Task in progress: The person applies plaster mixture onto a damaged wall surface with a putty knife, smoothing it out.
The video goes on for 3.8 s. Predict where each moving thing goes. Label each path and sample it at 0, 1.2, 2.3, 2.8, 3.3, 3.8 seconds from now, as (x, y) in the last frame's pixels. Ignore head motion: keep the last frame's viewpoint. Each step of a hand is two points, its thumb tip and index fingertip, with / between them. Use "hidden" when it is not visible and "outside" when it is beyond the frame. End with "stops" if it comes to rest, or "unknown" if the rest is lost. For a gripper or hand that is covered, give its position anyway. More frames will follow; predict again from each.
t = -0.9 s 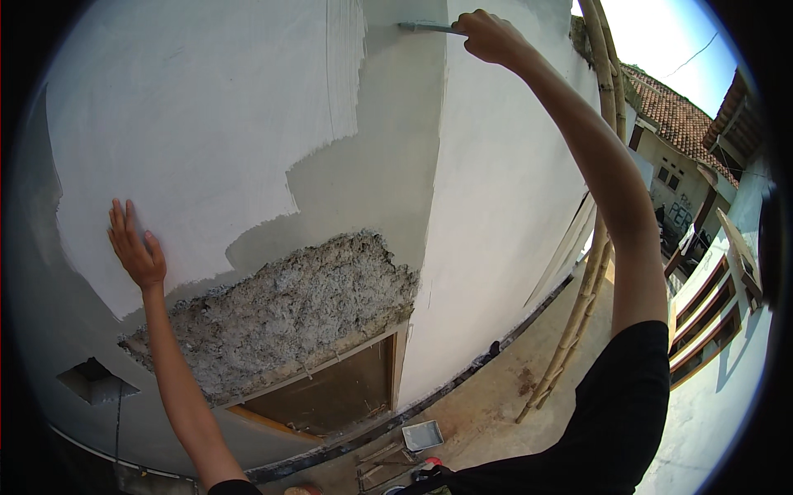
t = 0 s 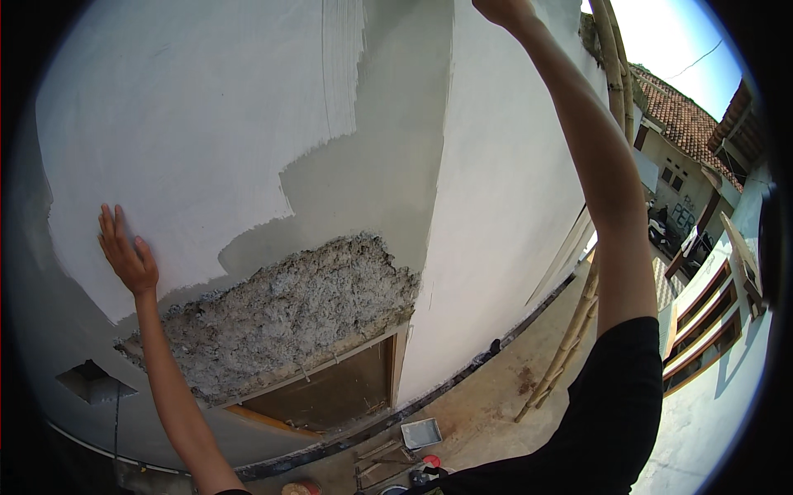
light blue plastic putty knife: hidden hidden (412, 281) (397, 158) (394, 148) (355, 171)
right hand: outside (476, 92)/(465, 75) (436, 284)/(430, 272) (423, 201)/(420, 179) (432, 196)/(418, 166) (397, 204)/(382, 181)

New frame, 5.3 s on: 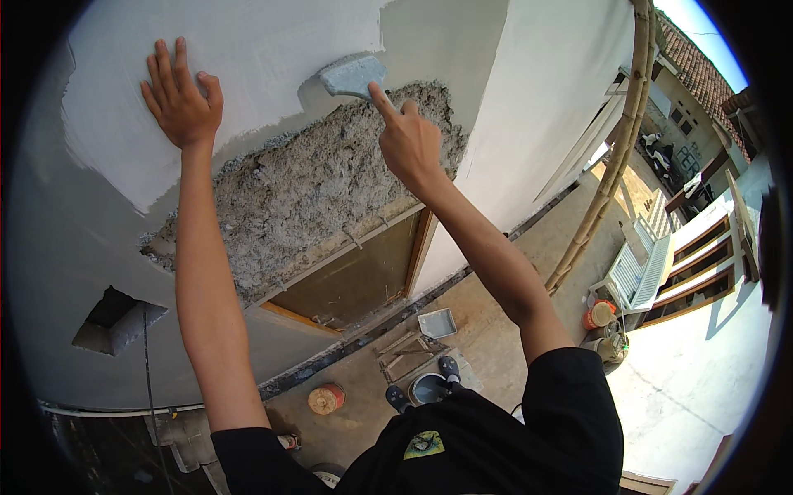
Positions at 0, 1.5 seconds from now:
light blue plastic putty knife: (354, 77) (455, 326)
left hand: (201, 69)/(184, 35) (332, 324)/(326, 311)
right hand: (392, 136)/(374, 95) (447, 342)/(446, 347)

